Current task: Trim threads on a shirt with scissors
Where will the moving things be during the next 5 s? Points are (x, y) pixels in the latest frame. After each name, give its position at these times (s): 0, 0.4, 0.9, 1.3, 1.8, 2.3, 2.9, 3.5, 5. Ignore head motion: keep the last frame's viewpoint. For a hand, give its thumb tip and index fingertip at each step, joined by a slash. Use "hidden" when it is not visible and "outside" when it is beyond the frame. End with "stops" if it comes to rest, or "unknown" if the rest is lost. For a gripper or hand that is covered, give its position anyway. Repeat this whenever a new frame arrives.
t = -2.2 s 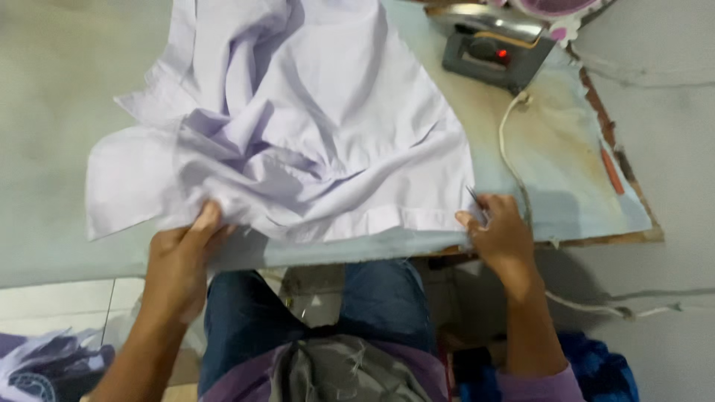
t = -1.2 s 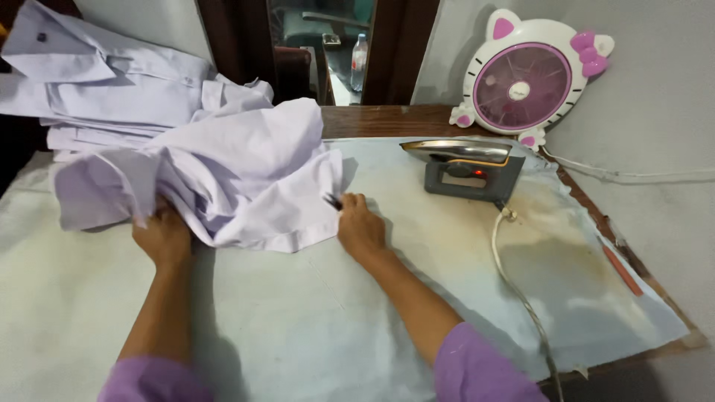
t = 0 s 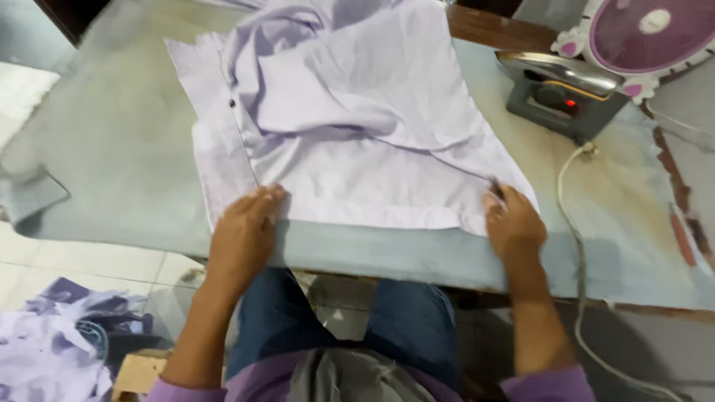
small black thread snips: (498, 193) (505, 198) (419, 222) (372, 225) (374, 224) (341, 220) (386, 212) (451, 239) (431, 230)
left hand: (269, 215)/(284, 196) (311, 219)/(314, 213) (346, 218)/(345, 215) (347, 217)/(343, 217) (312, 188)/(317, 192) (279, 245)/(276, 234) (290, 187)/(289, 178) (385, 228)/(384, 224) (365, 202)/(367, 209)
right hand: (489, 196)/(495, 188) (490, 198)/(498, 200) (422, 236)/(419, 214) (385, 236)/(379, 229) (380, 235)/(371, 220) (345, 225)/(336, 209) (384, 219)/(380, 201) (450, 244)/(447, 225) (418, 236)/(421, 210)

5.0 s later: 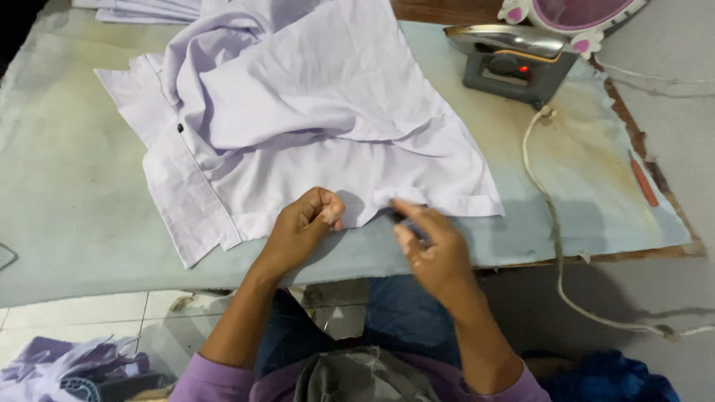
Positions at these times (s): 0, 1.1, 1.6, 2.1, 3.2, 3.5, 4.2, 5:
pale lavender button-up shirt: (302, 123) (316, 118) (318, 116) (305, 121) (300, 118) (308, 120) stops
small black thread snips: (407, 223) (413, 222) (417, 212) (471, 210) (486, 199) (507, 187) (472, 214) (476, 202)
left hand: (337, 207)/(341, 213) (365, 208)/(369, 215) (378, 229)/(380, 240) (409, 217)/(403, 211) (394, 205)/(390, 207) (401, 206)/(398, 204) (429, 195)/(425, 196) (462, 338)/(441, 352)
right hand: (395, 232)/(394, 206) (417, 232)/(414, 218) (423, 221)/(417, 213) (466, 215)/(464, 199) (481, 206)/(489, 203) (504, 199)/(513, 191) (471, 223)/(473, 216) (477, 210)/(474, 192)

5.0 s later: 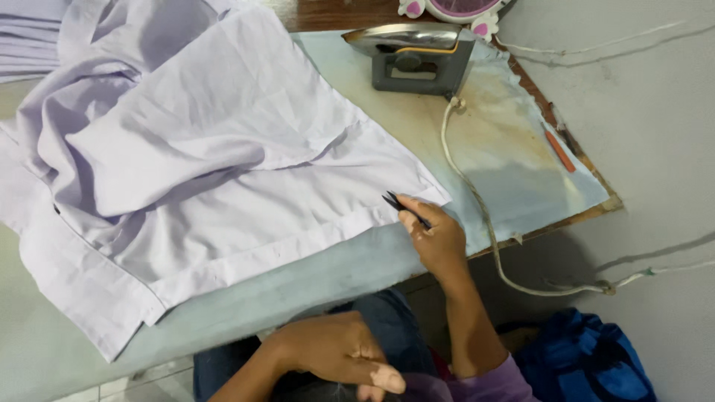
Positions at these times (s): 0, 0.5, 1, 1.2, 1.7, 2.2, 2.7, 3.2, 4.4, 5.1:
small black thread snips: (402, 208) (405, 208) (406, 219) (401, 226) (398, 215) (420, 233) (436, 205) (388, 220) (394, 228) (464, 185)
left hand: (398, 364)/(383, 380) (371, 219)/(370, 219) (367, 213)/(365, 218) (367, 212)/(365, 218) (379, 228)/(372, 240) (328, 257)/(327, 239) (209, 271)/(227, 255) (361, 242)/(364, 220) (364, 215)/(367, 219) (299, 266)/(301, 244)
right hand: (404, 215)/(399, 197) (404, 212)/(401, 196) (409, 227)/(402, 212) (403, 235)/(398, 223) (403, 225)/(395, 213) (405, 234)/(398, 224) (432, 216)/(422, 197) (385, 225)/(378, 219) (396, 236)/(390, 223) (452, 191)/(449, 207)

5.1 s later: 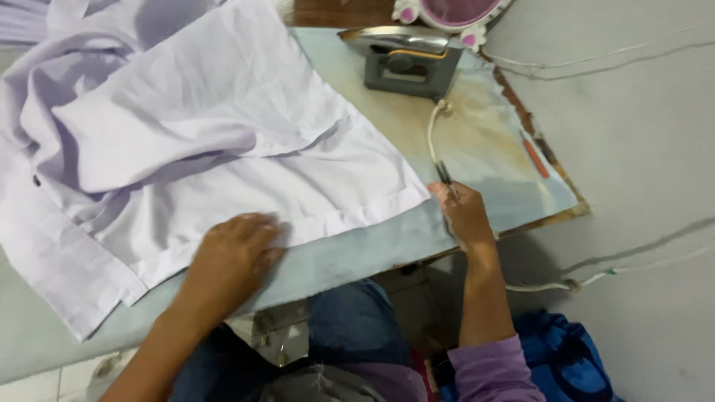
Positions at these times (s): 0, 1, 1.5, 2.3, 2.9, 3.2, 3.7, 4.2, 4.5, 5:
pale lavender button-up shirt: (195, 143) (182, 145) (183, 139) (181, 135) (178, 140) stops
small black thread snips: (446, 179) (378, 199) (422, 187) (393, 208) (433, 200) (412, 195) (397, 215) (397, 195) (412, 257) (399, 217)
left hand: (284, 249)/(287, 228) (315, 225)/(320, 192) (365, 206)/(362, 198) (366, 208)/(366, 200) (365, 213)/(365, 205) (364, 209)/(366, 201) (365, 211)/(369, 203) (368, 218)/(371, 208) (364, 216)/(368, 206) (364, 215)/(364, 207)
right hand: (435, 184)/(432, 200) (363, 213)/(369, 210) (420, 196)/(410, 195) (390, 211)/(389, 206) (406, 208)/(404, 216) (418, 201)/(404, 214) (394, 220)/(394, 233) (380, 208)/(382, 207) (399, 262)/(397, 267) (395, 220)/(394, 232)

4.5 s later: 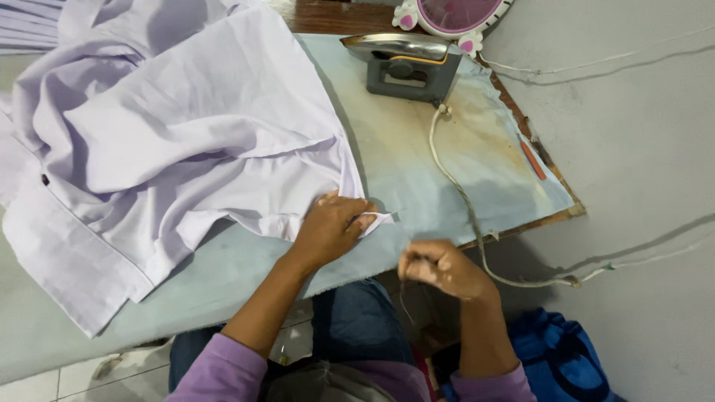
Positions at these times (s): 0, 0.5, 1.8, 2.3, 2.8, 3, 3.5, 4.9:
pale lavender button-up shirt: (188, 147) (188, 148) (202, 148) (210, 150) (198, 148) (176, 140) (192, 156) (234, 213)
small black thread snips: (418, 259) (404, 221) (416, 221) (478, 288) (397, 223) (446, 163) hidden (318, 346)
left hand: (370, 220)/(374, 210) (370, 219)/(370, 211) (325, 245)/(322, 223) (327, 246)/(324, 222) (277, 242)/(258, 205) (203, 253)/(173, 216) (258, 316)/(275, 280) (243, 314)/(249, 325)
right hand: (405, 264)/(403, 269) (400, 224)/(399, 235) (398, 229)/(403, 229) (456, 294)/(453, 309) (390, 233)/(391, 225) (427, 183)/(415, 181) (218, 42)/(198, 21) (289, 363)/(300, 340)

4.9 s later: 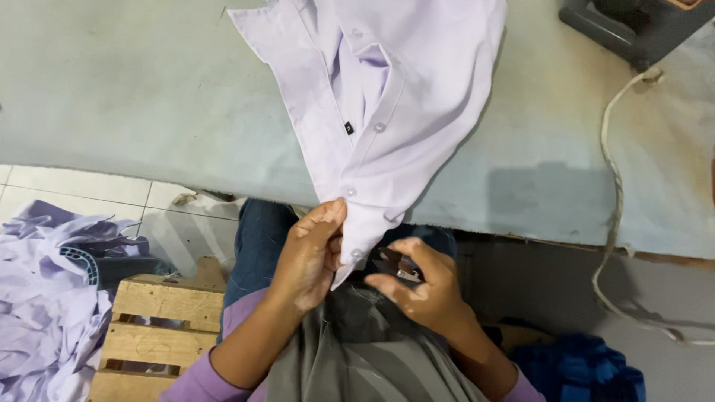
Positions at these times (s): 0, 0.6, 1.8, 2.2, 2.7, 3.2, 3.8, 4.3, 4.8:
pale lavender button-up shirt: (374, 95) (371, 85) (369, 86) (368, 85) (370, 88) (371, 87) (376, 86) (381, 84) (376, 79)
small black thread snips: (404, 269) (405, 304) (396, 257) (397, 259) (407, 288) (419, 283) (410, 259) (444, 263) (440, 248)
left hand: (343, 205)/(345, 219) (347, 217)/(352, 222) (346, 217)/(349, 225) (356, 225)/(358, 233) (366, 233)/(369, 244) (366, 232)/(370, 241) (370, 227)/(372, 233) (383, 237)/(383, 239) (377, 233)/(379, 227)
right hand: (371, 271)/(389, 255) (383, 306)/(382, 314) (386, 259)/(397, 252) (389, 258)/(399, 254) (388, 281)/(383, 291) (401, 275)/(401, 288) (398, 261)/(405, 253) (410, 267)/(421, 251) (408, 256)/(418, 238)

